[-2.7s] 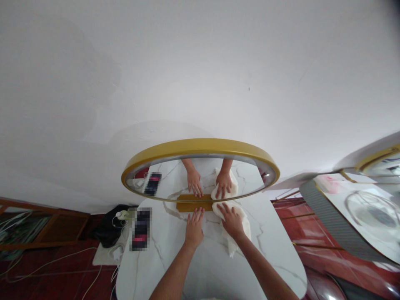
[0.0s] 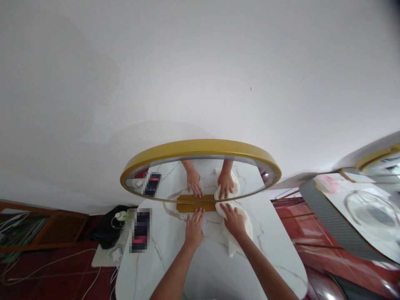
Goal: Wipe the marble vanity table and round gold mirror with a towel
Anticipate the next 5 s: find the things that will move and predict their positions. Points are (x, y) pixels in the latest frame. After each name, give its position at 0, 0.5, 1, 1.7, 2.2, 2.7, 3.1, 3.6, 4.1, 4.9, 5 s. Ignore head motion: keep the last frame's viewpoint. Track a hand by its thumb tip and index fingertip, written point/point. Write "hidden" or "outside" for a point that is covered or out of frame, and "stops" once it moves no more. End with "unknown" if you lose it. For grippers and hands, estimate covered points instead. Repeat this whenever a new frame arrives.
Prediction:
white towel: (236, 226) (235, 227) (229, 228) (234, 227) (233, 227) (232, 227) (210, 228) (216, 228) (219, 228) (226, 228) (229, 227)
left hand: (196, 232)/(204, 210) (196, 232)/(204, 210) (196, 232)/(203, 210) (196, 232)/(204, 210) (196, 232)/(204, 210) (187, 227)/(189, 208) (179, 232)/(183, 211) stops
right hand: (228, 218)/(221, 204) (229, 221)/(220, 206) (224, 221)/(215, 206) (228, 220)/(220, 204) (228, 221)/(220, 205) (226, 221)/(219, 206) (204, 222)/(198, 209) (212, 224)/(204, 209) (214, 223)/(207, 208) (220, 223)/(213, 207) (224, 222)/(216, 207)

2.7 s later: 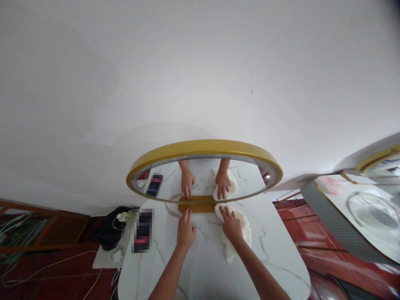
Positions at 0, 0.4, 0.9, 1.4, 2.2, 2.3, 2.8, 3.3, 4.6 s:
white towel: (234, 228) (212, 229) (218, 229) (221, 229) (228, 229) (231, 228) (208, 229) (204, 229) (195, 226)
left hand: (189, 228)/(191, 209) (181, 233)/(185, 212) (180, 234)/(185, 212) (180, 235)/(185, 212) (179, 235)/(185, 212) (180, 235)/(185, 211) (180, 235)/(185, 212) (178, 229)/(179, 209) (174, 232)/(178, 210)
right hand: (229, 222)/(221, 207) (206, 223)/(199, 209) (214, 225)/(206, 209) (216, 224)/(208, 209) (222, 224)/(214, 208) (226, 223)/(218, 208) (204, 224)/(196, 210) (199, 225)/(191, 211) (191, 219)/(184, 205)

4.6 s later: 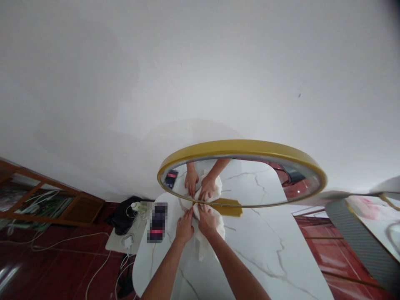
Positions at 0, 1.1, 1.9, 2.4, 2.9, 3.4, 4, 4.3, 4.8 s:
white towel: (209, 227) (219, 232) (236, 235) (230, 235) (233, 235) (237, 236) (249, 241) (250, 237) (249, 234)
left hand: (187, 228)/(192, 208) (188, 229)/(192, 208) (195, 232)/(204, 211) (195, 231)/(204, 211) (195, 232)/(204, 212) (197, 232)/(204, 212) (216, 232)/(223, 213) stops
right hand: (205, 218)/(199, 204) (214, 226)/(206, 209) (230, 230)/(224, 211) (225, 231)/(217, 212) (227, 230)/(221, 211) (233, 231)/(225, 212) (239, 234)/(232, 217) (241, 229)/(234, 213) (241, 223)/(235, 209)

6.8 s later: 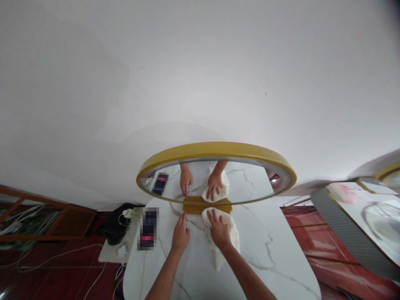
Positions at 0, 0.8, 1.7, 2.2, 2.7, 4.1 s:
white towel: (222, 233) (203, 229) (203, 228) (216, 232) (234, 233) (231, 234)
left hand: (184, 230)/(186, 211) (182, 235)/(186, 214) (182, 235)/(187, 214) (182, 235)/(185, 214) (182, 235)/(185, 214) (149, 218)/(143, 208)
right hand: (216, 227)/(208, 212) (198, 222)/(191, 209) (198, 221)/(192, 208) (211, 225)/(203, 211) (229, 224)/(223, 211) (228, 234)/(224, 217)

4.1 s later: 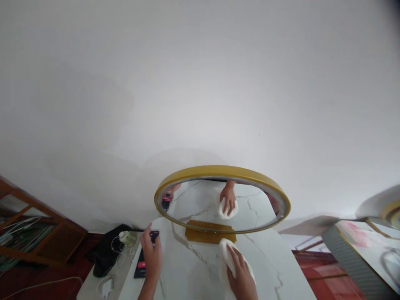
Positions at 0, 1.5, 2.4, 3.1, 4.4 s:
white towel: (236, 267) (256, 204) (247, 202) (230, 196) (235, 199)
left hand: (156, 235)/(151, 224) (193, 186)/(196, 169) stops
right hand: (233, 267)/(228, 246) (245, 200)/(246, 178) (234, 198)/(235, 177) (220, 198)/(216, 177) (226, 202)/(220, 182)

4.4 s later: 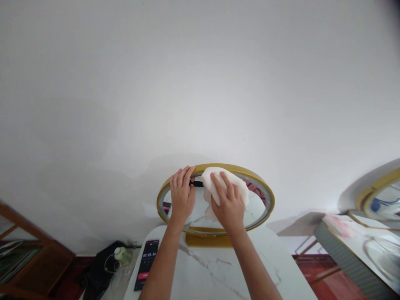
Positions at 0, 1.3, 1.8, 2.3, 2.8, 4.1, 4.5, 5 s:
white towel: (226, 190) (234, 195) (236, 192) (231, 193) (225, 197) (220, 190) (238, 194) (221, 193)
left hand: (190, 185)/(193, 168) (192, 186)/(192, 168) (192, 187)/(193, 168) (191, 187)/(192, 168) (190, 188)/(192, 168) (192, 188)/(193, 168) (190, 187)/(192, 168) (173, 195)/(170, 175)
right hand: (219, 194)/(213, 176) (226, 194)/(223, 178) (228, 191)/(229, 175) (223, 193)/(221, 177) (219, 196)/(214, 180) (212, 192)/(210, 176) (234, 191)/(243, 178) (215, 194)/(216, 180)

